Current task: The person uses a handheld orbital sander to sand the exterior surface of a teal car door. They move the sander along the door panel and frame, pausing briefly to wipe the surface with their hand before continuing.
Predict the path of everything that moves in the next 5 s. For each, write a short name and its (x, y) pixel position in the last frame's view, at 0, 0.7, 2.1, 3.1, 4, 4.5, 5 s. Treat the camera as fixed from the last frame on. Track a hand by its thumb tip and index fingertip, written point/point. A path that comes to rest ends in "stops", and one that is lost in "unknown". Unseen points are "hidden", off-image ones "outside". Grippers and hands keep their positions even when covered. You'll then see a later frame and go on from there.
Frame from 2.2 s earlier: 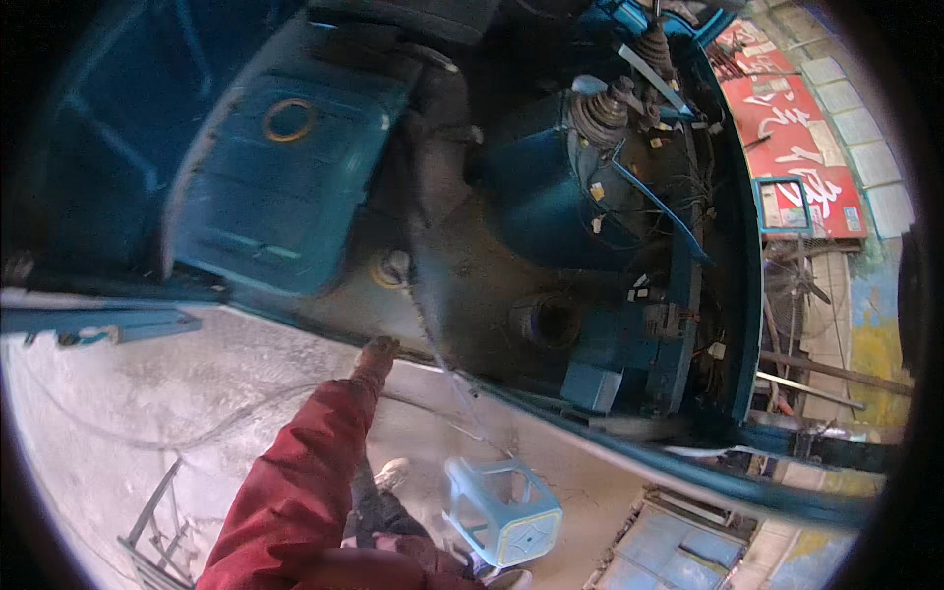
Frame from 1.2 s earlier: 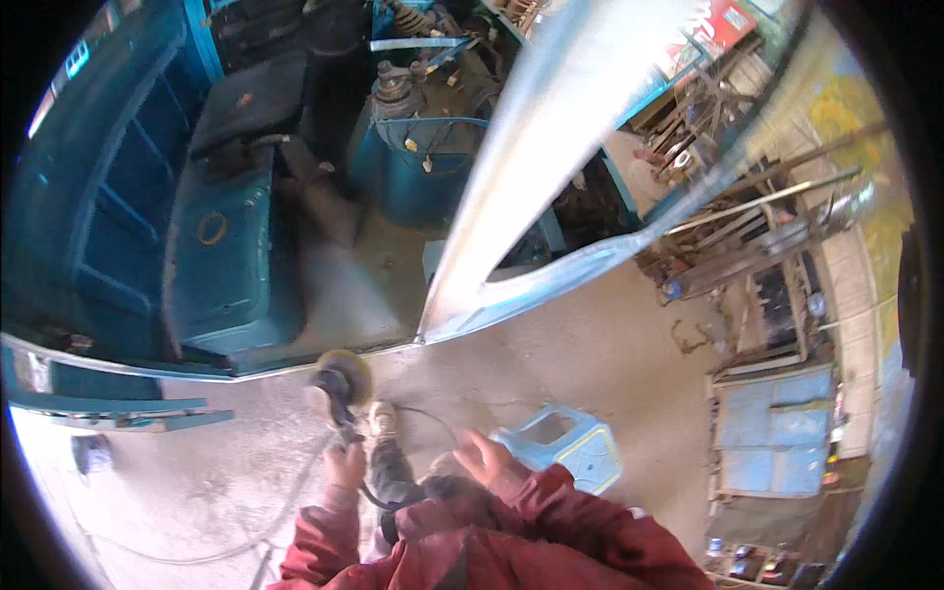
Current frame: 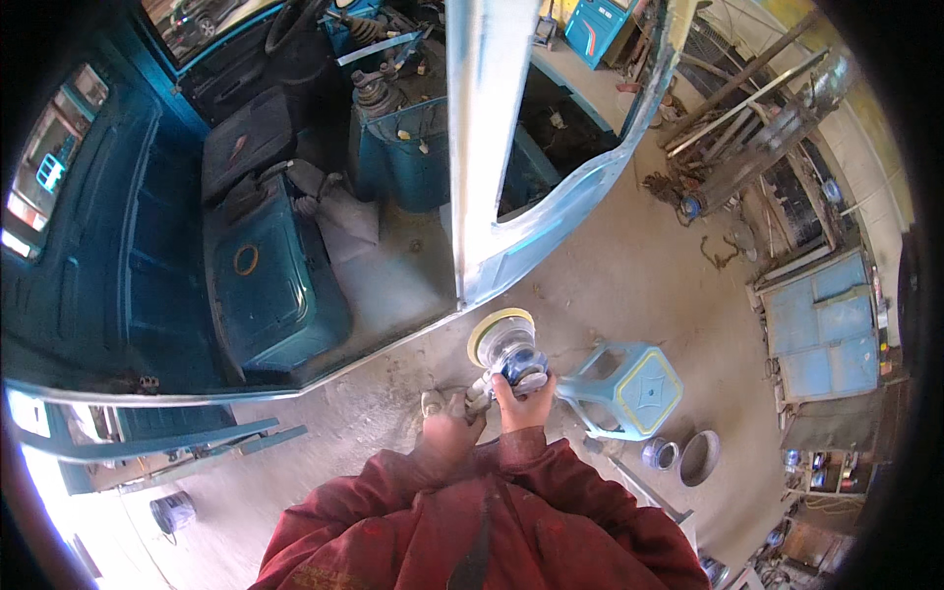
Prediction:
orbital sander with yellow pad: (510, 354) (510, 298) (527, 192) (487, 445) (454, 367) (447, 345) (442, 372)
left hand: (482, 412)/(464, 391) (477, 397)/(458, 388) (488, 326)/(474, 307) (531, 394)/(522, 361) (530, 415)/(526, 387) (515, 413)/(507, 378) (426, 388)/(425, 376)
right hand: (495, 375)/(533, 358) (493, 323)/(551, 300) (504, 214)/(602, 186) (493, 485)/(533, 488) (496, 430)/(486, 404) (502, 405)/(508, 390) (492, 412)/(505, 398)

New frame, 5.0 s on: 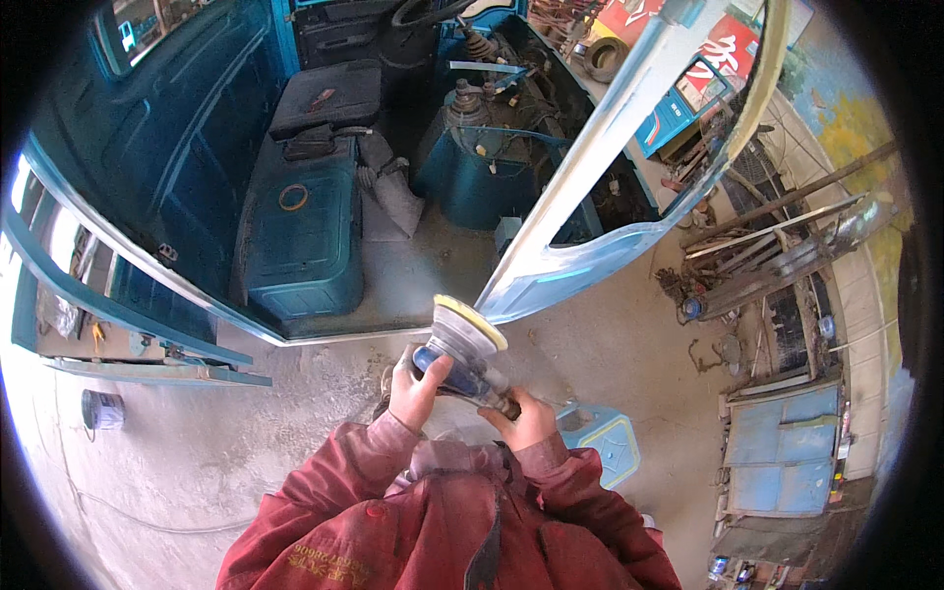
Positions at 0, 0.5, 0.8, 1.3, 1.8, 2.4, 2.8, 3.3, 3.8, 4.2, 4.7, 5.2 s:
orbital sander with yellow pad: (460, 353) (477, 369) (482, 359) (490, 350) (487, 351) (502, 344) (502, 344) (504, 342) (506, 341) (509, 338) (513, 330) (520, 329)
left hand: (446, 359)/(442, 352) (466, 368)/(456, 366) (471, 353)/(464, 358) (476, 337)/(470, 347) (473, 338)/(467, 351) (489, 331)/(475, 341) (489, 333)/(474, 340) (492, 329)/(476, 337) (495, 327)/(478, 333) (498, 324)/(482, 328) (503, 319)/(485, 325) (511, 318)/(491, 320)
right hand: (488, 406)/(502, 397) (494, 444)/(493, 457) (500, 424)/(500, 450) (499, 415)/(501, 437) (498, 420)/(504, 436) (513, 416)/(514, 430) (511, 413)/(514, 433) (508, 414)/(508, 428) (512, 414)/(514, 429) (515, 416)/(516, 427) (517, 407)/(517, 419) (525, 410)/(525, 414)

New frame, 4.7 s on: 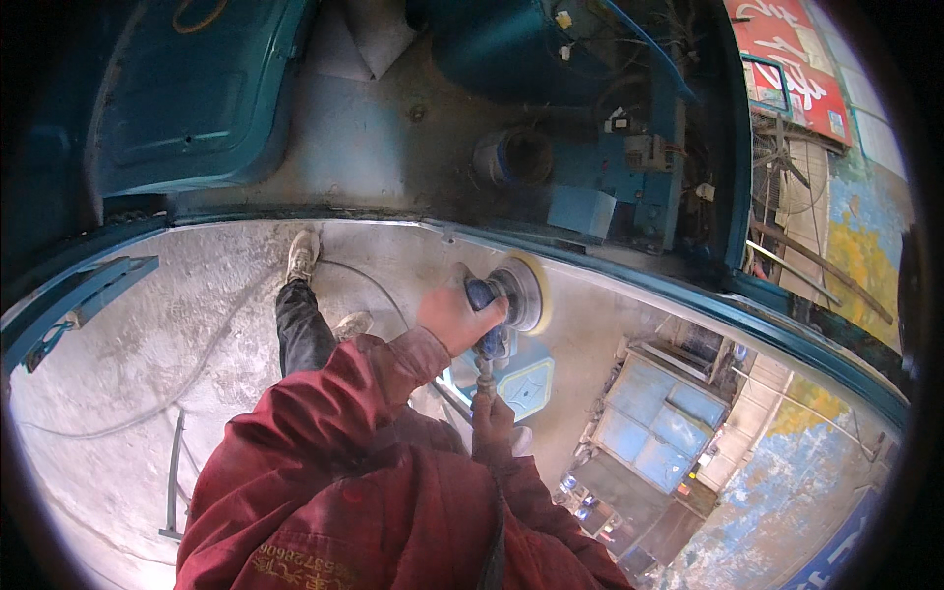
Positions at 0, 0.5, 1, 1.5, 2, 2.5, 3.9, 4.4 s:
orbital sander with yellow pad: (503, 299) (515, 306) (532, 309) (550, 315) (559, 319) (578, 324) (624, 329) (645, 337)
left hand: (506, 303)/(468, 282) (521, 312)/(483, 286) (540, 316)/(496, 285) (558, 326)/(513, 298) (569, 332)/(524, 305) (597, 348)/(544, 308) (650, 378)/(596, 309) (676, 393)/(629, 325)
right hand: (479, 394)/(471, 399) (489, 404)/(483, 397) (500, 410)/(493, 400) (516, 411)/(501, 417) (516, 421)/(503, 418) (523, 426)/(512, 421) (532, 425)/(520, 418) (537, 426)/(519, 423)

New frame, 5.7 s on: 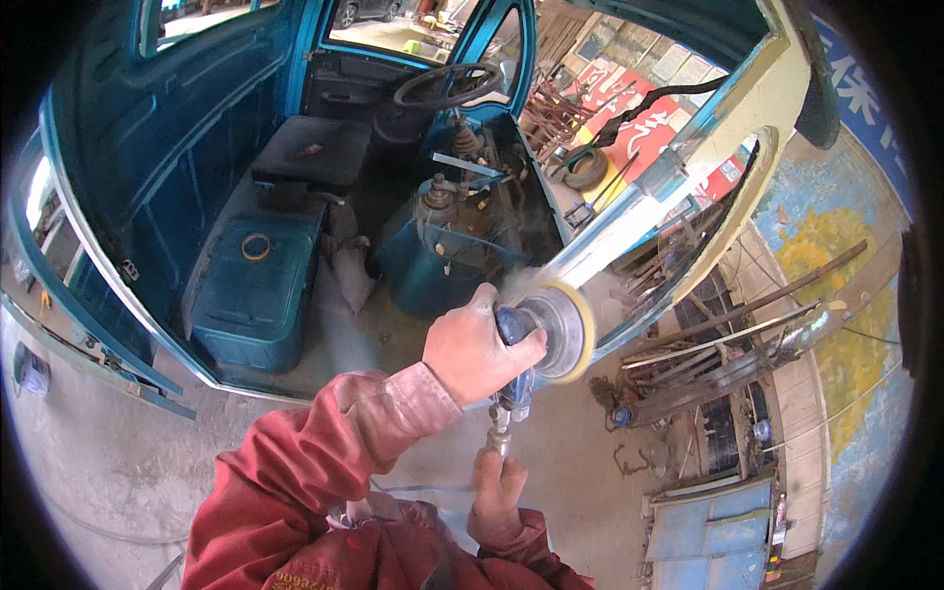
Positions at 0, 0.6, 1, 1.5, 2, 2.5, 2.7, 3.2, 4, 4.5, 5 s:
orbital sander with yellow pad: (537, 335) (548, 317) (557, 309) (583, 289) (596, 279) (597, 278) (582, 291) (551, 314) (530, 332) (510, 352) (498, 366)
left hand: (539, 338)/(495, 314) (550, 321)/(503, 299) (563, 312)/(505, 285) (588, 289)/(528, 259) (608, 276)/(541, 241) (612, 278)/(538, 241) (589, 291)/(525, 255) (558, 318)/(502, 285) (532, 337)/(482, 315) (506, 356)/(465, 334) (493, 369)/(458, 350)
right hand: (482, 452)/(471, 468) (484, 441)/(471, 460) (486, 437)/(471, 456) (509, 426)/(488, 445) (520, 419)/(491, 438) (515, 418)/(491, 442) (507, 425)/(483, 446) (487, 437)/(468, 455) (475, 447)/(461, 464) (464, 457)/(456, 473) (461, 463)/(453, 480)

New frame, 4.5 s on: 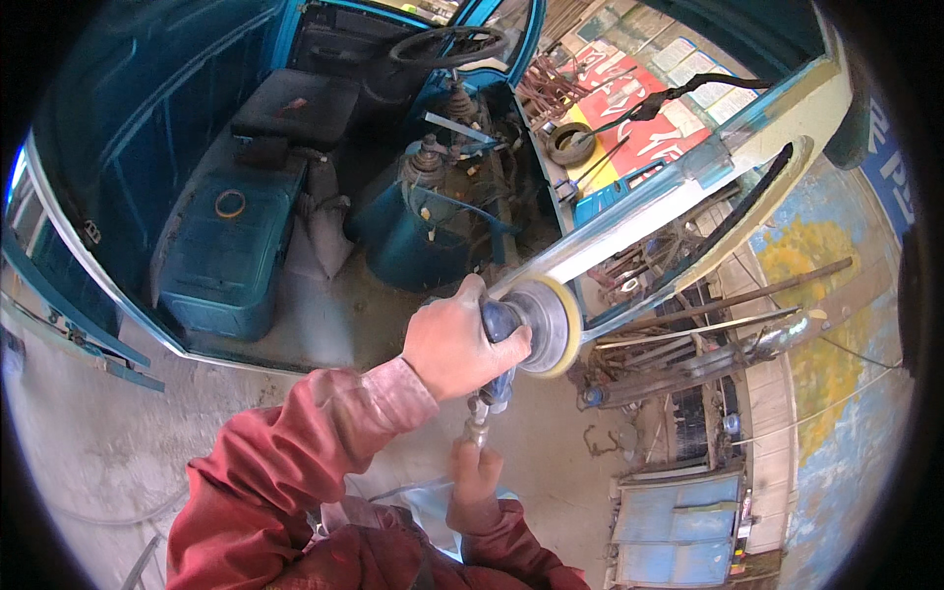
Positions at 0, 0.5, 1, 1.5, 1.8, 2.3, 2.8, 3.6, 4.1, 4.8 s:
orbital sander with yellow pad: (522, 329) (504, 343) (498, 353) (492, 361) (504, 358) (477, 374) (467, 384) (445, 392) (436, 398) (454, 394)
left hand: (526, 335)/(477, 307) (505, 348)/(463, 324) (501, 359)/(461, 336) (493, 365)/(459, 347) (507, 363)/(469, 344) (477, 374)/(444, 360) (466, 384)/(438, 368) (444, 393)/(419, 381) (433, 396)/(412, 387) (449, 391)/(424, 381)
right hand: (463, 441)/(453, 458) (459, 446)/(447, 464) (462, 452)/(454, 472) (463, 456)/(458, 472) (472, 453)/(463, 465) (460, 464)/(455, 477) (457, 469)/(454, 481) (445, 468)/(444, 478) (439, 470)/(437, 477) (450, 471)/(448, 481)

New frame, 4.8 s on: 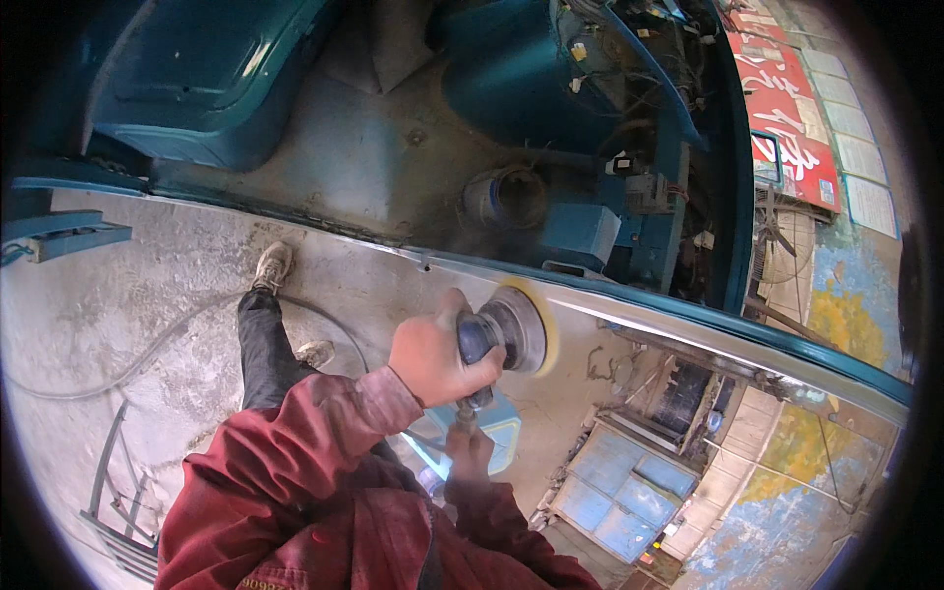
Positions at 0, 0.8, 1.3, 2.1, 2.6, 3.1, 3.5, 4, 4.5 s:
orbital sander with yellow pad: (499, 335) (564, 366) (504, 344) (472, 327) (455, 320) (549, 358) (641, 391) (466, 337) (416, 370)
left hand: (500, 354)/(463, 315) (569, 399)/(527, 342) (510, 368)/(473, 319) (470, 342)/(441, 301) (453, 332)/(426, 295) (566, 395)/(518, 336) (669, 455)/(626, 381) (479, 348)/(440, 317) (411, 359)/(386, 353)
right hand: (454, 429)/(447, 435) (483, 457)/(470, 466) (458, 438)/(447, 448) (436, 421)/(428, 425) (424, 411)/(419, 404) (482, 450)/(469, 463) (524, 493)/(501, 493) (439, 444)/(429, 444) (405, 470)/(385, 465)

